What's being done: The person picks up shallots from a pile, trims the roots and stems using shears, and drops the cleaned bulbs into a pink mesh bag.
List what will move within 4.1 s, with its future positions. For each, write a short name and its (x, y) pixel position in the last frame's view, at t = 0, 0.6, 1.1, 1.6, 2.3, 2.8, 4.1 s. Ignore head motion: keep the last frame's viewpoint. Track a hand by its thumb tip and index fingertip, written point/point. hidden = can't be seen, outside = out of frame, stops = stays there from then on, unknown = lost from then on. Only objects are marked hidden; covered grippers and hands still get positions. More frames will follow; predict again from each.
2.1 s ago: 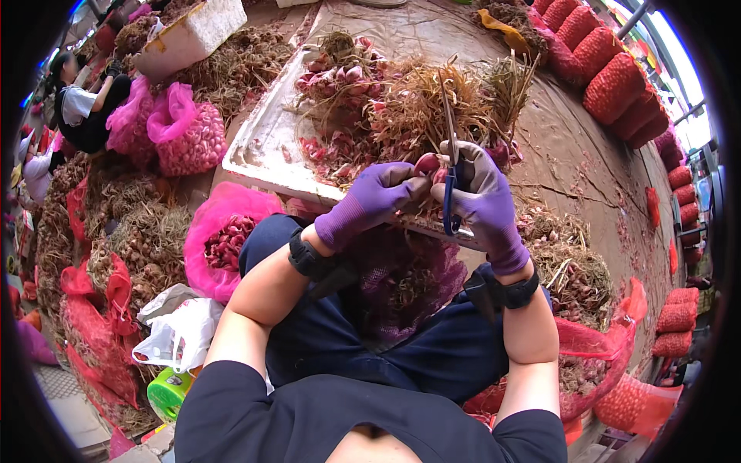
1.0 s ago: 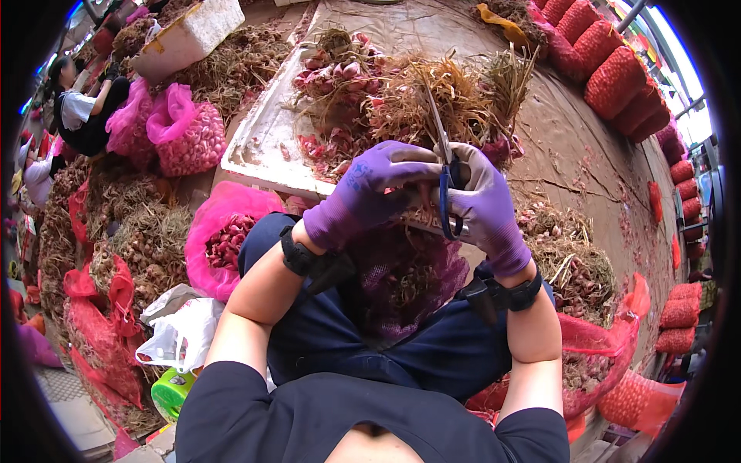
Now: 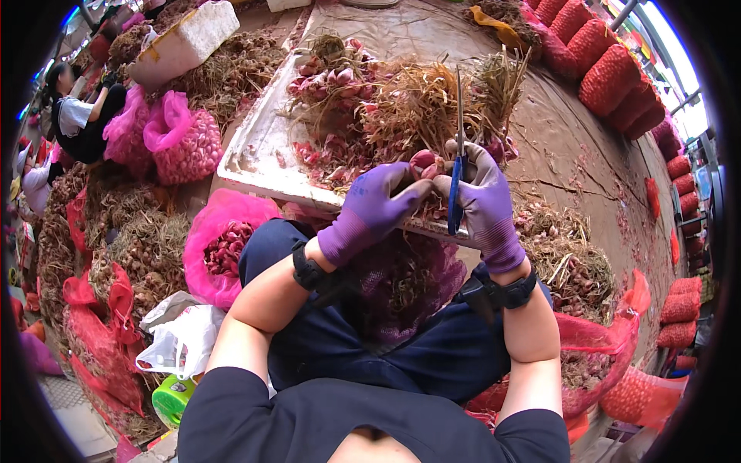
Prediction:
blue-handled shears: (460, 153) (453, 161) (445, 165) (433, 165) (493, 146) (456, 158) (405, 168)
small cluster of red shallots: (427, 166) (418, 176) (423, 184) (408, 168) (461, 167) (442, 182) (357, 122)
left hand: (424, 185)/(415, 188) (407, 176)/(422, 173) (417, 190)/(425, 172) (404, 167)/(423, 165) (419, 190)/(427, 196) (435, 180)/(444, 194) (354, 133)/(365, 137)
right hand: (437, 178)/(448, 147) (432, 183)/(439, 154) (432, 190)/(427, 162) (416, 183)/(416, 162) (473, 169)/(471, 133) (449, 190)/(439, 148) (383, 201)/(408, 158)

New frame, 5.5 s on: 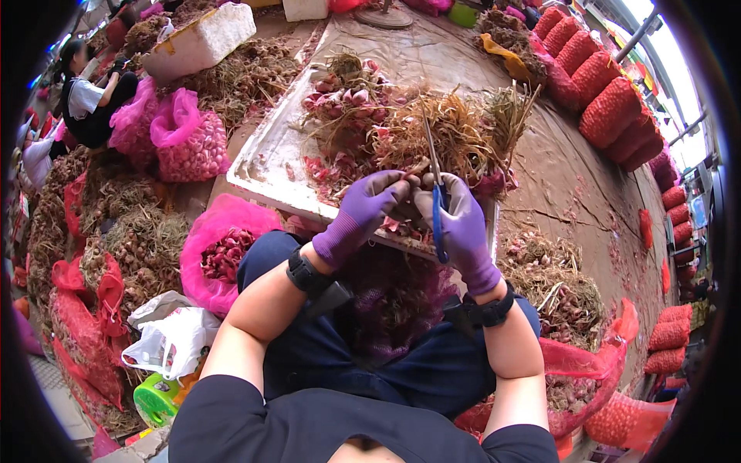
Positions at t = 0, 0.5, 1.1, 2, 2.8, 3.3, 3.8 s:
blue-handled shears: (438, 183) (423, 201) (405, 192) (435, 188) (431, 212) (437, 214) (453, 186)
small cluster of red shallots: (413, 177) (398, 169) (365, 158) (399, 178) (380, 165) (382, 173) (422, 203)
left hand: (406, 183)/(416, 184) (393, 177)/(407, 171) (352, 151)/(367, 144) (401, 181)/(407, 177) (384, 170)/(388, 165) (381, 176)/(390, 172) (417, 221)/(429, 199)
right hand: (421, 196)/(431, 181) (410, 215)/(427, 203) (408, 206)/(420, 192) (419, 206)/(433, 189) (416, 240)/(430, 212) (422, 235)/(435, 214) (432, 204)/(432, 185)

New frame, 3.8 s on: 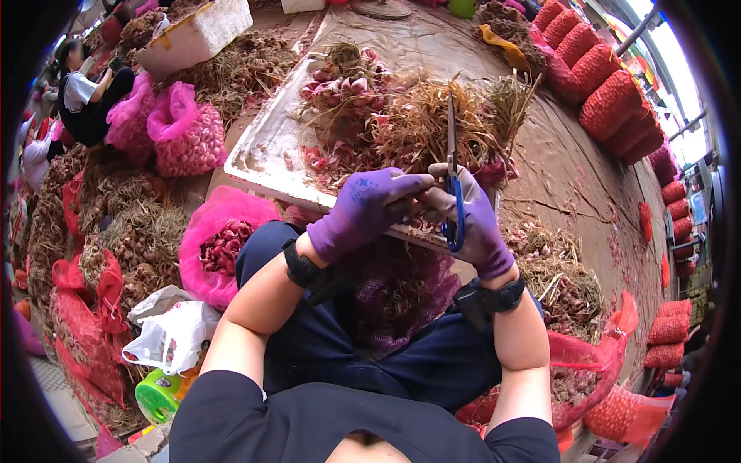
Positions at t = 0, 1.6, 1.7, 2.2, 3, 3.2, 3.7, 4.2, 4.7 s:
blue-handled shears: (453, 174) (460, 169) (464, 168) (491, 158) (524, 157) (528, 157) (513, 153) (501, 154) (465, 155)
small cluster of red shallots: (421, 191) (386, 161) (377, 154) hidden hidden hidden hidden hidden hidden
bundle of shallots with dry stems: (432, 125) (432, 125) (432, 125) (432, 125) (444, 127) (439, 115) (397, 91) (392, 109) (392, 109)
left hand: (416, 208)/(428, 186) (381, 156)/(405, 154) (357, 131)/(396, 141) (225, 241)/(218, 240) (441, 159)/(416, 119) (441, 128)/(413, 100) (370, 84)/(385, 72) (409, 156)/(385, 177) (362, 119)/(360, 123)
right hand: (432, 191)/(431, 173) (447, 176)/(438, 179) (454, 174)/(441, 169) (477, 163)/(469, 154) (515, 151)/(511, 146) (520, 150)/(514, 148) (498, 158)/(496, 157) (484, 151)/(490, 144) (462, 155)/(436, 158)

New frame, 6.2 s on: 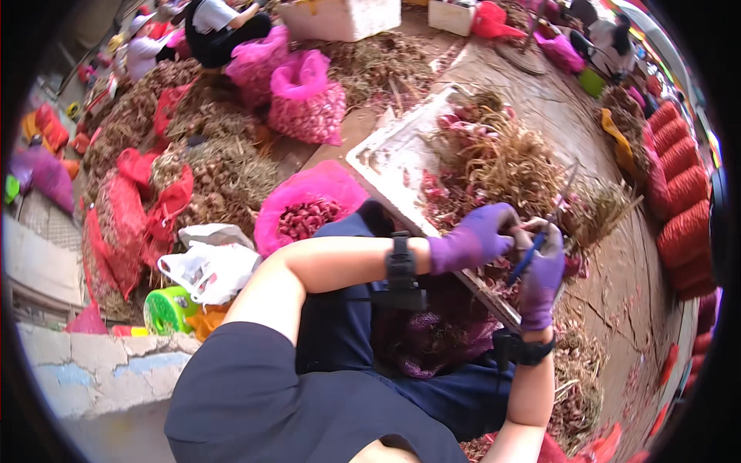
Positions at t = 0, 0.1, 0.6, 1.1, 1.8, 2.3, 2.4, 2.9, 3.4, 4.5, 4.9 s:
blue-handled shears: (544, 229) (551, 226) (556, 237) (553, 252) (558, 243) (562, 241) (560, 243) (565, 258) (564, 244) (547, 250) (540, 242)
red shallot: (527, 229) (529, 224) (540, 238) (537, 244) (530, 247) (534, 242) (534, 243) (536, 241) (529, 245) (530, 243) (531, 232)
left hand: (514, 241)/(513, 228) (514, 236)/(513, 223) (526, 255)/(526, 239) (522, 261)/(531, 247) (518, 251)/(527, 245) (527, 242)/(531, 241) (528, 239)/(529, 240) (524, 215)/(523, 224) (523, 240)/(526, 236) (523, 239)/(528, 245) (528, 228)/(533, 225)
right hand: (520, 230)/(528, 225) (527, 232)/(534, 220) (536, 245)/(549, 227) (538, 253)/(546, 233) (533, 254)/(541, 235) (534, 249)/(551, 234) (533, 248)/(552, 232) (546, 248)/(565, 238) (539, 246)/(546, 235) (530, 246)/(545, 232) (517, 249)/(536, 228)

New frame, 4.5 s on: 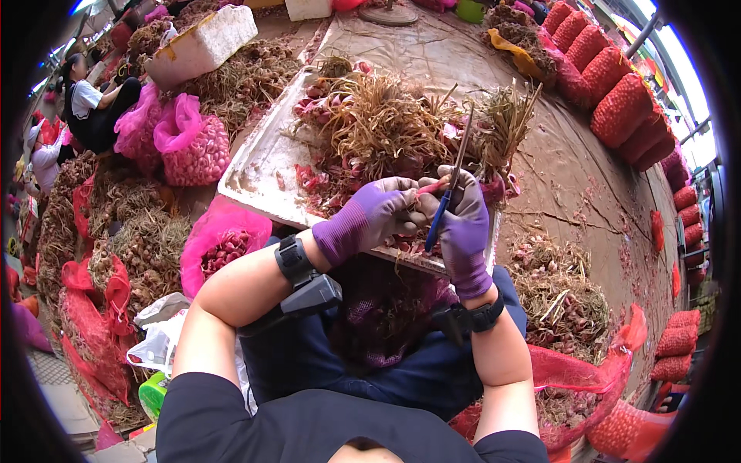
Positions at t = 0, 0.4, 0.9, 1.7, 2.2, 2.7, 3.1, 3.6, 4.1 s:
blue-handled shears: (449, 189) (440, 183) (460, 176) (458, 181) (449, 186) (469, 181) (442, 177) (451, 185) (466, 181)
red shallot: (427, 190) (423, 177) (428, 189) (423, 199) (424, 187) (425, 187) (427, 191) (424, 190) (396, 153)
left hand: (418, 188)/(430, 192) (415, 175)/(424, 170) (417, 184)/(419, 186) (411, 196)/(423, 193) (412, 193)/(422, 176) (409, 193)/(423, 177) (411, 199)/(425, 179) (412, 188)/(424, 189) (384, 147)/(398, 157)
right hand: (426, 193)/(440, 171) (415, 202)/(431, 171) (433, 196)/(444, 169) (437, 205)/(442, 179) (424, 195)/(444, 175) (448, 188)/(463, 168) (433, 193)/(446, 170) (428, 192)/(441, 174) (438, 187)/(446, 176)

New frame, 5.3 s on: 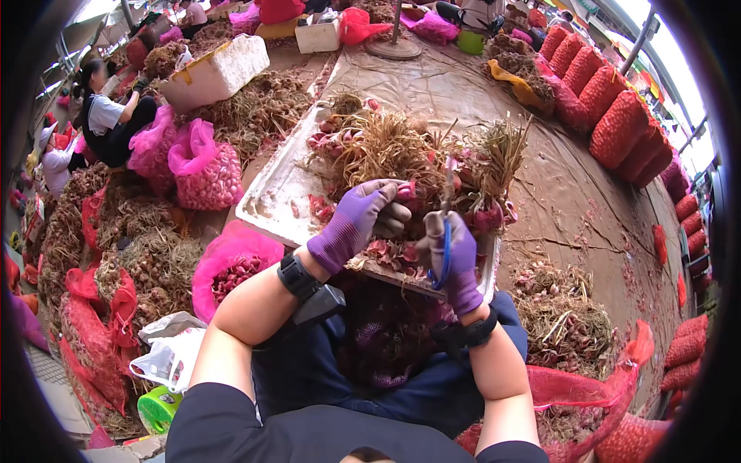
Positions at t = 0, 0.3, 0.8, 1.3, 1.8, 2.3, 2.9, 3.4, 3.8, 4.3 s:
blue-handled shears: (447, 212) (456, 213) (452, 214) (483, 203) (469, 200) (468, 207) (535, 284) (511, 316) (488, 282) (463, 237)
red shallot: (405, 191) (427, 210) (425, 221) (426, 210) (442, 236) hidden hidden hidden hidden hidden
left hand: (392, 184)/(406, 186) (417, 203)/(428, 202) (419, 214)/(428, 216) (417, 205)/(428, 198) (416, 225)/(438, 211) (230, 287)/(227, 283) (237, 260)/(240, 254) (213, 264)/(219, 254) (273, 375)/(274, 374) (272, 400)/(272, 399)
right hand: (422, 220)/(430, 221) (432, 218)/(445, 200) (432, 221)/(447, 201) (460, 205)/(470, 192) (448, 211)/(458, 196) (453, 210)/(461, 198) (515, 288)/(520, 268) (489, 326)/(496, 294) (472, 292)/(469, 274) (452, 246)/(447, 234)

